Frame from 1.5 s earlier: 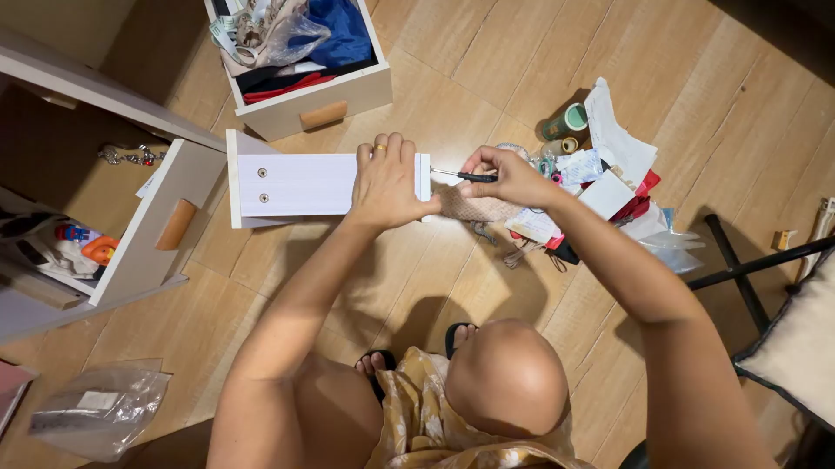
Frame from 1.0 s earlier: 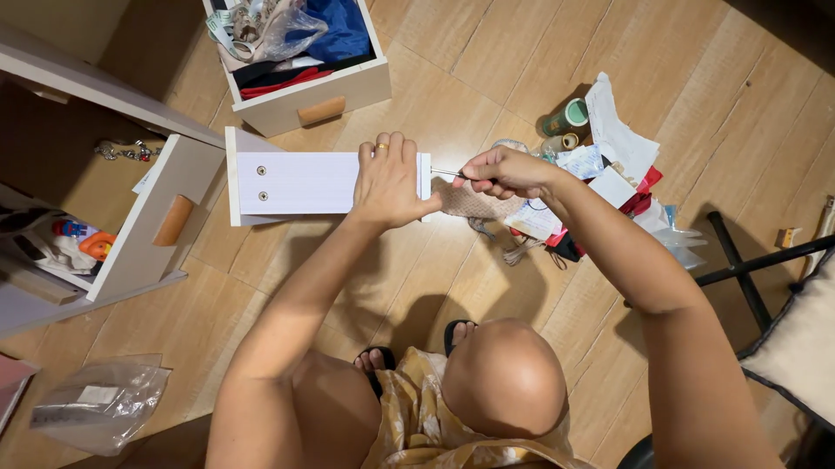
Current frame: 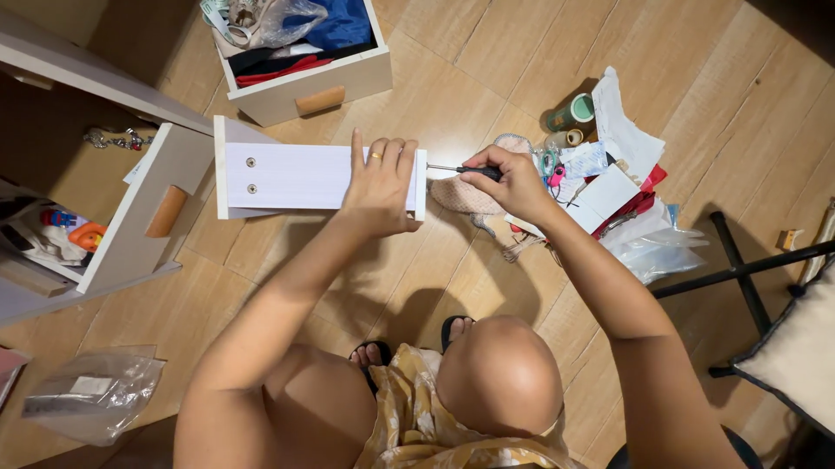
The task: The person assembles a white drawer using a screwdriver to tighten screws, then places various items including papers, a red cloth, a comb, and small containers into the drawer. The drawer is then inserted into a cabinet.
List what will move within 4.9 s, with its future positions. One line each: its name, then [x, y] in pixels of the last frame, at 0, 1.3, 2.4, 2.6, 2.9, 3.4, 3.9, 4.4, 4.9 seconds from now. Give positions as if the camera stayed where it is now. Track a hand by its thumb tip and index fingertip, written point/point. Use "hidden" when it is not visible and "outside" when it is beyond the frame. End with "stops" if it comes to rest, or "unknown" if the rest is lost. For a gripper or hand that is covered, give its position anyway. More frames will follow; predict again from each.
empty white drawer: [318, 176] [319, 174] [339, 181] [337, 181] [337, 182] [336, 181] [332, 184] [328, 182] [324, 175]
black-handled screwdriver: [466, 169] [437, 195] [479, 205] [478, 203] [477, 203] [474, 205] [469, 209] [464, 203] [489, 183]
left hand: [416, 225]/[408, 142] [391, 235]/[386, 136] [432, 230]/[433, 154] [441, 242]/[429, 145] [435, 234]/[410, 150] [436, 235]/[413, 150] [429, 237]/[417, 155] [431, 233]/[415, 152] [419, 238]/[407, 141]
right hand: [465, 178]/[469, 169] [449, 209]/[440, 186] [483, 210]/[478, 211] [478, 209]/[482, 200] [477, 210]/[480, 199] [480, 213]/[473, 199] [474, 203]/[469, 218] [467, 213]/[466, 196] [479, 207]/[481, 188]

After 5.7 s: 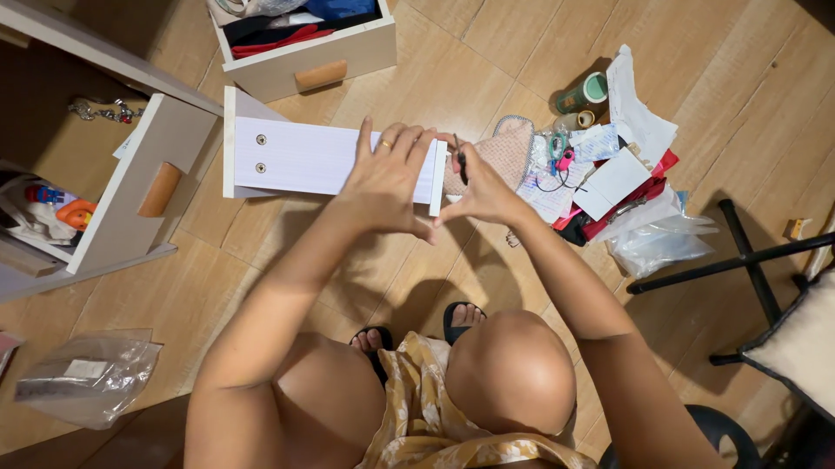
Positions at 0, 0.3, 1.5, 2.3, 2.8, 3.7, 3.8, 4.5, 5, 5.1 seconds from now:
empty white drawer: [333, 159] [326, 158] [361, 210] [368, 181] [380, 177] [385, 171] [386, 172] [411, 171] stops
black-handled screwdriver: [461, 159] [520, 153] [502, 154] [508, 138] [517, 141] hidden hidden [530, 158] [529, 149] [529, 147]
left hand: [431, 236]/[425, 130] [414, 202]/[423, 131] [276, 218]/[247, 169] [381, 214]/[392, 144] [385, 207]/[405, 128] [396, 213]/[415, 130] [397, 213]/[416, 129] [420, 211]/[445, 130] stops
right hand: [438, 223]/[458, 165] [485, 174]/[511, 165] [515, 172]/[510, 149] [505, 166]/[510, 147] [546, 146]/[526, 133] [521, 152]/[517, 138] [518, 153]/[525, 145] [545, 159]/[556, 159] [544, 159]/[550, 152] [546, 146]/[552, 142]

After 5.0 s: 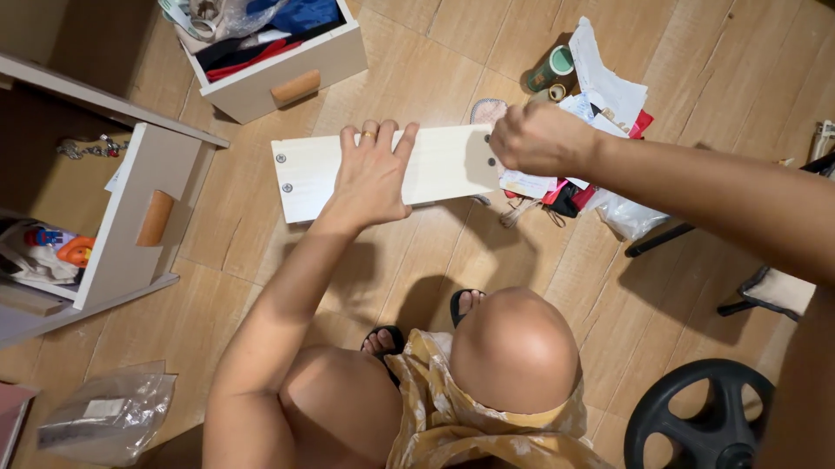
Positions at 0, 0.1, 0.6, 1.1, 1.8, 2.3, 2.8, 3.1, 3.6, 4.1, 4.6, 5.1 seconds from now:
empty white drawer: [386, 171] [389, 169] [389, 165] [389, 166] [391, 167] [399, 164] [383, 171] [388, 180] [387, 195] [350, 217] [359, 196] [365, 170]
black-handled screwdriver: [501, 136] [501, 135] [516, 147] [516, 151] [514, 160] [514, 164] [552, 134] [530, 172] [518, 164] [503, 155] [478, 166] hidden
left hand: [401, 205]/[409, 125] [405, 206]/[414, 126] [401, 200]/[412, 119] [405, 203]/[413, 119] [407, 205]/[417, 122] [416, 205]/[427, 121] [399, 199]/[395, 108] [335, 193]/[306, 110] [320, 208]/[290, 166] [268, 258]/[284, 223] [362, 211]/[305, 158] [393, 192]/[347, 111]
right hand: [517, 143]/[522, 136] [517, 131]/[522, 126] [554, 142]/[536, 134] [547, 154]/[531, 142] [545, 155]/[542, 154] [543, 161]/[545, 156] [548, 151]/[577, 124] [510, 194]/[512, 176] [477, 178]/[467, 167] [469, 190]/[491, 179] [479, 162]/[471, 183] [426, 188]/[417, 178]

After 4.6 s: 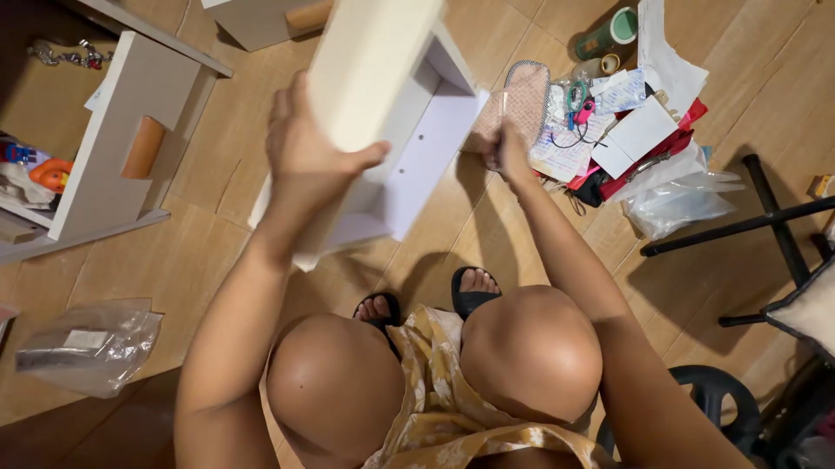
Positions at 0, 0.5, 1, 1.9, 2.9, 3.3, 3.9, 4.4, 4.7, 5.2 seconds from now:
empty white drawer: [378, 130] [387, 102] [391, 99] [393, 95] [399, 91] [401, 94] [420, 91] [424, 94] [419, 86] [420, 82]
left hand: [380, 148]/[322, 74] [415, 132]/[376, 25] [414, 132]/[382, 30] [418, 127]/[387, 25] [427, 126]/[391, 20] [426, 130]/[396, 27] [449, 133]/[419, 28] [454, 133]/[422, 27] [441, 121]/[409, 20] [446, 121]/[417, 21]
right hand: [504, 115]/[491, 138] [444, 135]/[435, 123] [404, 121]/[399, 89] [403, 130]/[388, 105] [408, 133]/[390, 112] [393, 123]/[378, 102] [391, 116]/[375, 87] [399, 129]/[386, 93] [428, 120]/[423, 105] [409, 130]/[391, 106]

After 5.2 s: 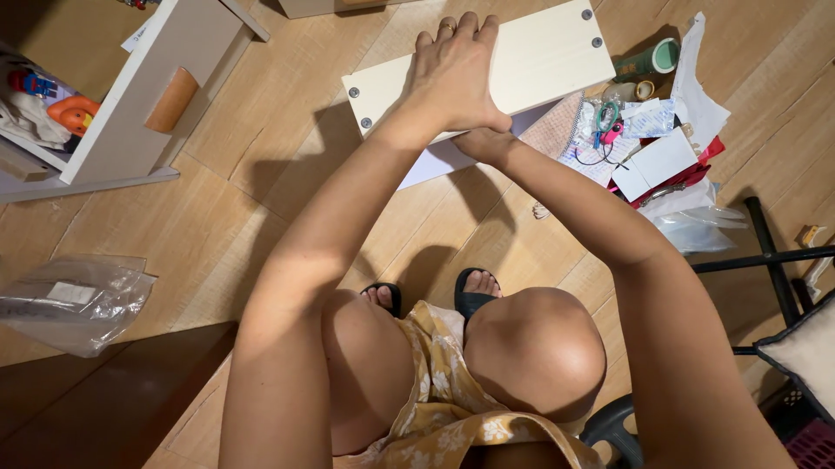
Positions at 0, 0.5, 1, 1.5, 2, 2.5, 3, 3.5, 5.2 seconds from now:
empty white drawer: [478, 81] [486, 77] [507, 81] [516, 84] [527, 101] [555, 111] [588, 80] [743, 25] [458, 102]
left hand: [496, 124]/[486, 20] [499, 133]/[492, 24] [504, 148]/[507, 43] [505, 151]/[512, 46] [503, 165]/[513, 62] [511, 169]/[530, 69] [496, 187]/[532, 185] [484, 168]/[458, 51] [334, 171]/[325, 138]
right hand: [446, 127]/[432, 100] [420, 138]/[402, 115] [424, 141]/[412, 114] [432, 135]/[427, 109] [443, 115]/[446, 88] [449, 126]/[453, 99] [649, 112]/[602, 111] [693, 126]/[713, 138] [534, 132]/[522, 120]

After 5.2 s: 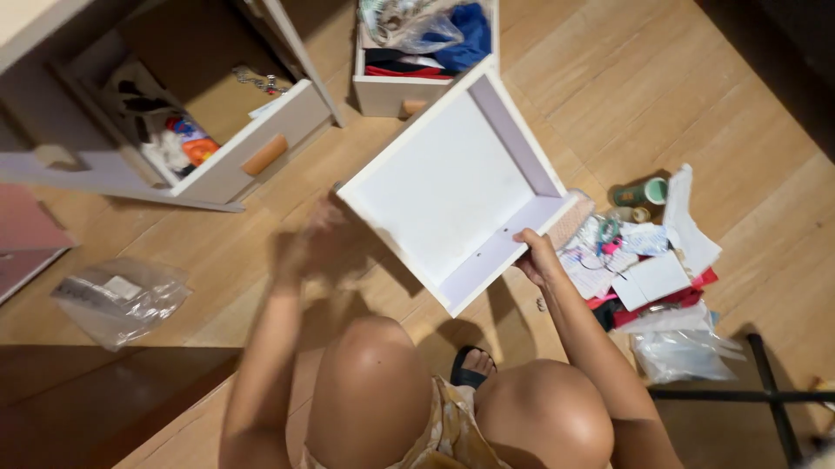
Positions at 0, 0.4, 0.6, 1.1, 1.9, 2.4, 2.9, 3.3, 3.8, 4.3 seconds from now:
empty white drawer: [453, 189] [373, 154] [323, 127] [271, 130] [298, 123] [279, 91] [271, 78] [281, 130] stops
black-handled screwdriver: hidden [488, 227] [450, 209] [415, 186] [455, 179] [448, 151] [404, 149] [442, 166] [509, 201] [498, 198]
left hand: [342, 222]/[344, 195] [364, 238]/[355, 206] [315, 214]/[308, 188] [268, 213]/[272, 195] [292, 196]/[296, 175] [242, 159]/[273, 149] [253, 217]/[278, 205] [282, 241]/[327, 224] [515, 222]/[508, 203] [516, 219]/[524, 202]
right hand: [519, 235]/[512, 224] [479, 207]/[471, 199] [439, 184]/[433, 187] [392, 179]/[391, 190] [432, 163]/[428, 173] [419, 169]/[440, 170] [375, 164]/[393, 166] [438, 183]/[440, 190] [503, 216]/[512, 213] [674, 233]/[702, 227]

